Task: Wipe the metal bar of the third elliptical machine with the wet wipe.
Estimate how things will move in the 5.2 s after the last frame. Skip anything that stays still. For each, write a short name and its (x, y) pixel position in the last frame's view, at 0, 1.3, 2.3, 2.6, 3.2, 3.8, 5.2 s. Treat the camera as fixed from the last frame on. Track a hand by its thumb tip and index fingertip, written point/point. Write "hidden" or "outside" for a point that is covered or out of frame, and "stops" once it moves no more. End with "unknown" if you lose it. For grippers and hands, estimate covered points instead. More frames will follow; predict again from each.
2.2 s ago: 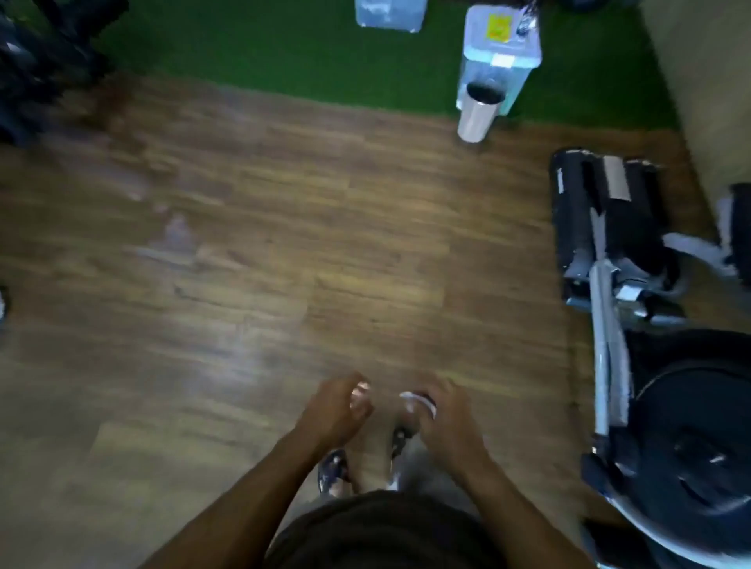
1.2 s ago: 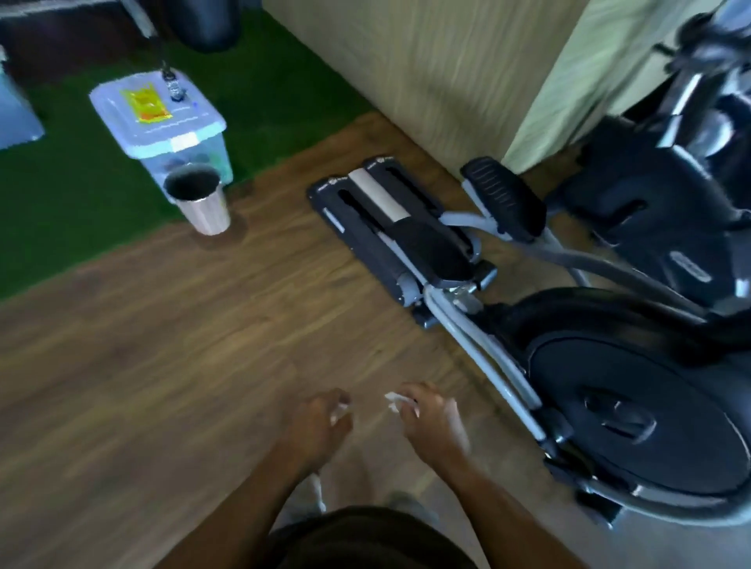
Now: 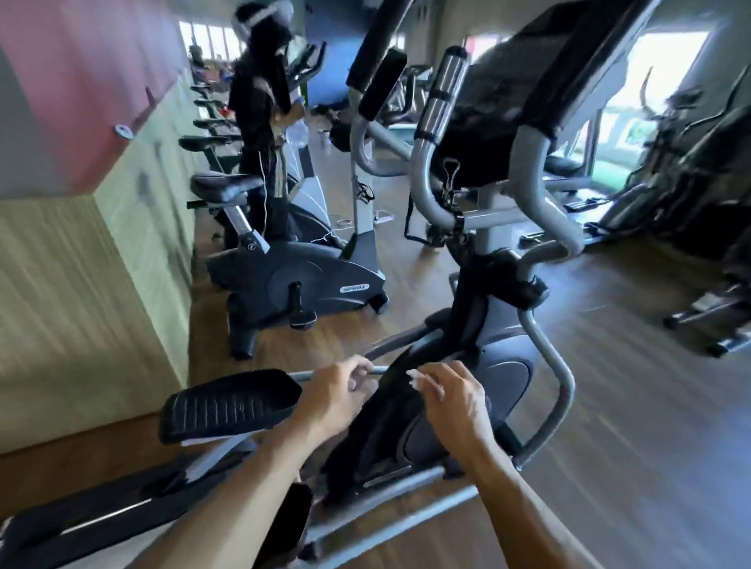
white wet wipe: (422, 380) (446, 109) (443, 114) (436, 86) (452, 52) (453, 86) (427, 122)
left hand: (375, 383)/(374, 372) (424, 138)/(426, 105) (423, 135)/(428, 98) (422, 135)/(427, 98) (426, 134)/(426, 98) (426, 140)/(427, 102) (426, 142)/(428, 103)
right hand: (419, 377)/(417, 374) (445, 105)/(443, 97) (438, 115)/(434, 104) (438, 83)/(434, 73) (451, 44)/(453, 37) (452, 83)/(451, 74) (431, 127)/(429, 112)

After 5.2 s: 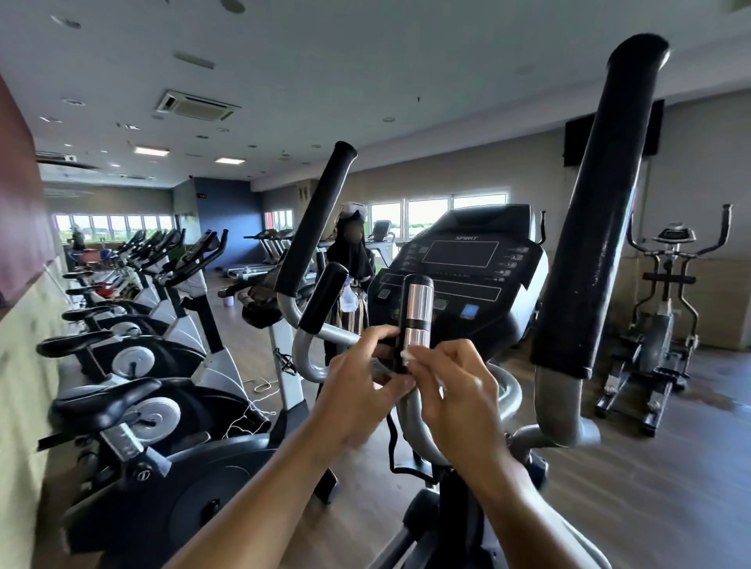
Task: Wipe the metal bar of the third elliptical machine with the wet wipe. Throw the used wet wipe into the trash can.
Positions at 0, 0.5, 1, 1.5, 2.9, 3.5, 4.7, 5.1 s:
white wet wipe: (412, 358) (412, 343) (416, 355) (423, 402) hidden hidden hidden hidden
left hand: (414, 378)/(405, 334) (411, 379)/(403, 337) (416, 381)/(404, 334) (418, 412)/(402, 377) unknown
right hand: (418, 362)/(412, 347) (417, 346)/(412, 333) (424, 362)/(416, 346) (430, 402)/(422, 390) unknown

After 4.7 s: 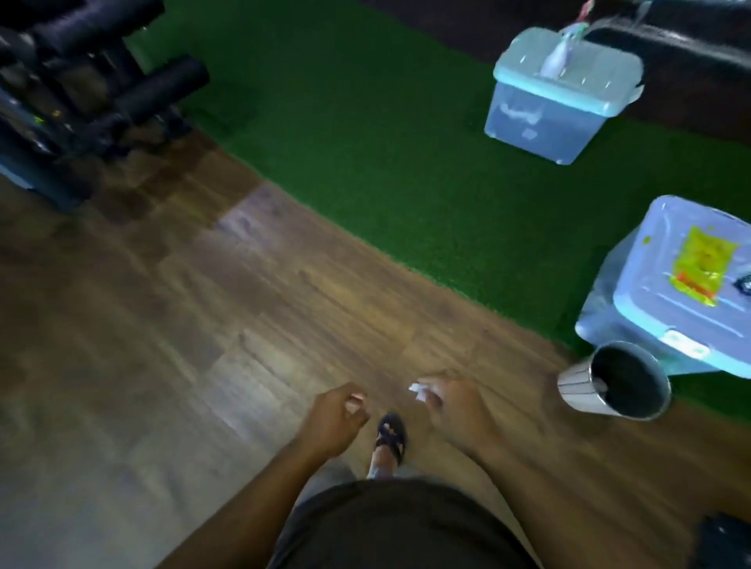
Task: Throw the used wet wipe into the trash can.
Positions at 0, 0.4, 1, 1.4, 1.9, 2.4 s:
white wet wipe: (420, 391) (489, 308) (613, 257) (703, 279) outside outside
left hand: (369, 407)/(369, 392) (445, 294)/(443, 288) (571, 224)/(570, 224) (685, 242)/(683, 244) outside/(750, 293) outside
right hand: (424, 390)/(412, 384) (487, 311)/(478, 301) (608, 250)/(604, 246) (706, 274)/(707, 272) outside outside

